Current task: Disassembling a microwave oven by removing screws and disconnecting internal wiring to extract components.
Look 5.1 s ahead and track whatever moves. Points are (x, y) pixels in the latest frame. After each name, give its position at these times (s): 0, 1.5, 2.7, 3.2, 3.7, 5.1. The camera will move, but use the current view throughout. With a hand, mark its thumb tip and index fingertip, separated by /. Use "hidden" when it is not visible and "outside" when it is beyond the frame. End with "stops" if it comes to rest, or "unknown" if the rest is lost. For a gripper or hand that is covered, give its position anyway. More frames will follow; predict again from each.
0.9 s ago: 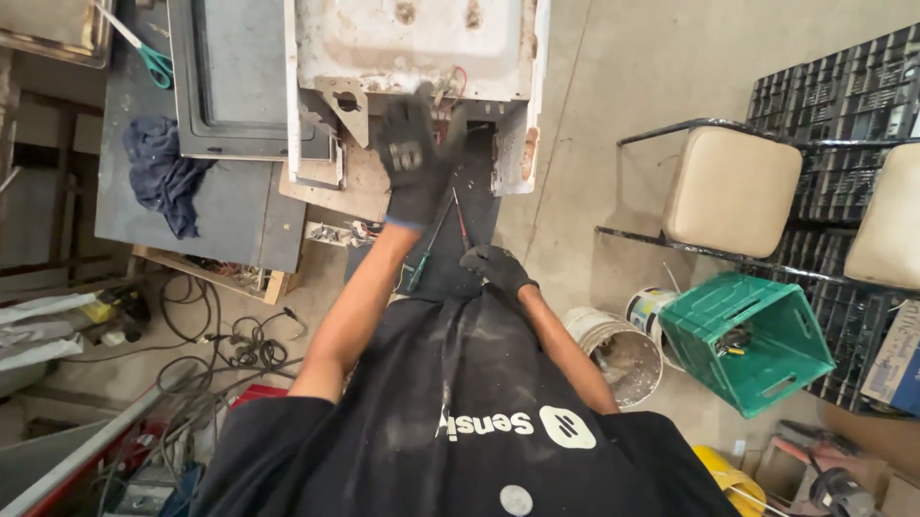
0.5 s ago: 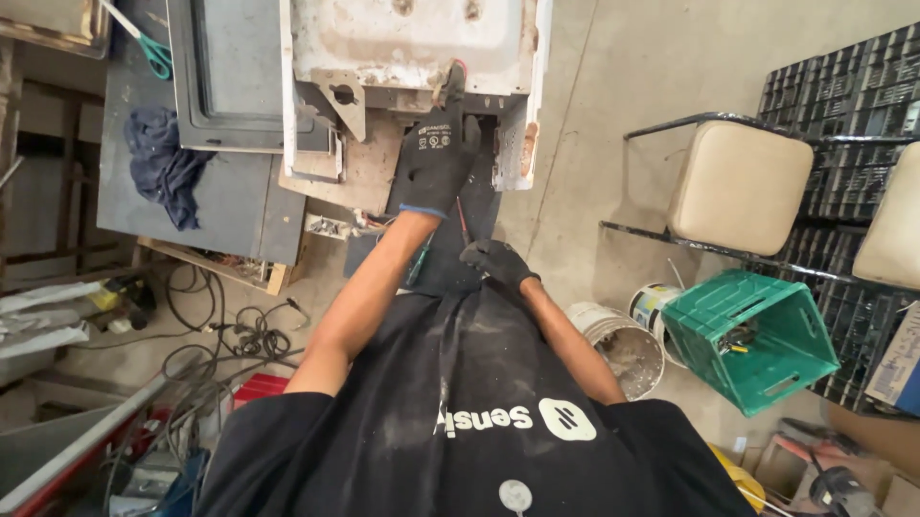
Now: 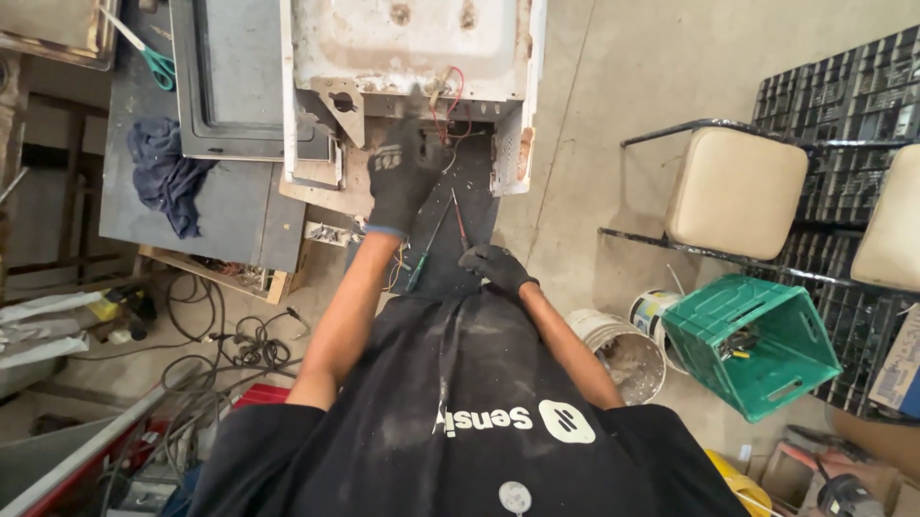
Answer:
green-handled screwdriver: (425, 254) (430, 248) (588, 269) (545, 90) (535, 74) (508, 94)
wiring harness with thermostat: (443, 132) (405, 223) stops
left hand: (438, 142)/(417, 96) (445, 270)/(425, 252) (532, 258)/(533, 255) (447, 101)/(429, 90) (456, 90)/(448, 83) (465, 110)/(447, 92)
right hand: (462, 257)/(464, 259) (461, 269)/(470, 274) (575, 277)/(569, 253) (575, 111)/(556, 98) (567, 76)/(546, 75) (546, 112)/(529, 99)

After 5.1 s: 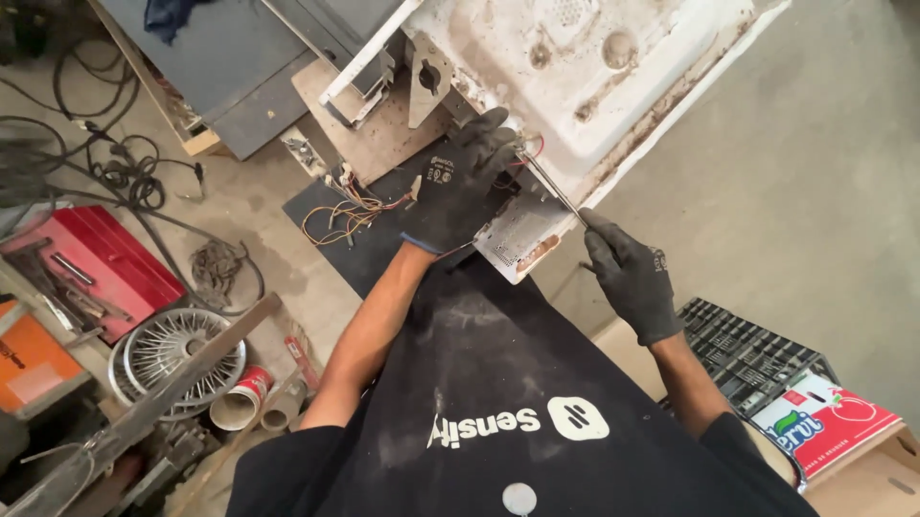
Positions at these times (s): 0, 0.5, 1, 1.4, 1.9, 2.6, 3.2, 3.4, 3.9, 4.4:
green-handled screwdriver: (569, 205) (575, 204) (573, 195) (577, 201) (628, 191) (623, 164) (618, 169) (606, 176) (615, 164) (601, 165)
left hand: (520, 175)/(519, 148) (512, 164)/(514, 149) (512, 159)/(512, 142) (513, 160)/(513, 142) (501, 168)/(487, 149) (502, 137)/(495, 126) (506, 130)/(500, 124) (469, 117)/(469, 113) (451, 148)/(433, 147) (412, 184)/(400, 175)
right hand: (581, 239)/(576, 215) (594, 226)/(586, 205) (597, 227)/(591, 207) (601, 221)/(589, 207) (635, 228)/(633, 211) (627, 202)/(637, 184) (626, 205)/(632, 184) (623, 205)/(628, 180) (631, 192)/(636, 167) (621, 187)/(623, 161)

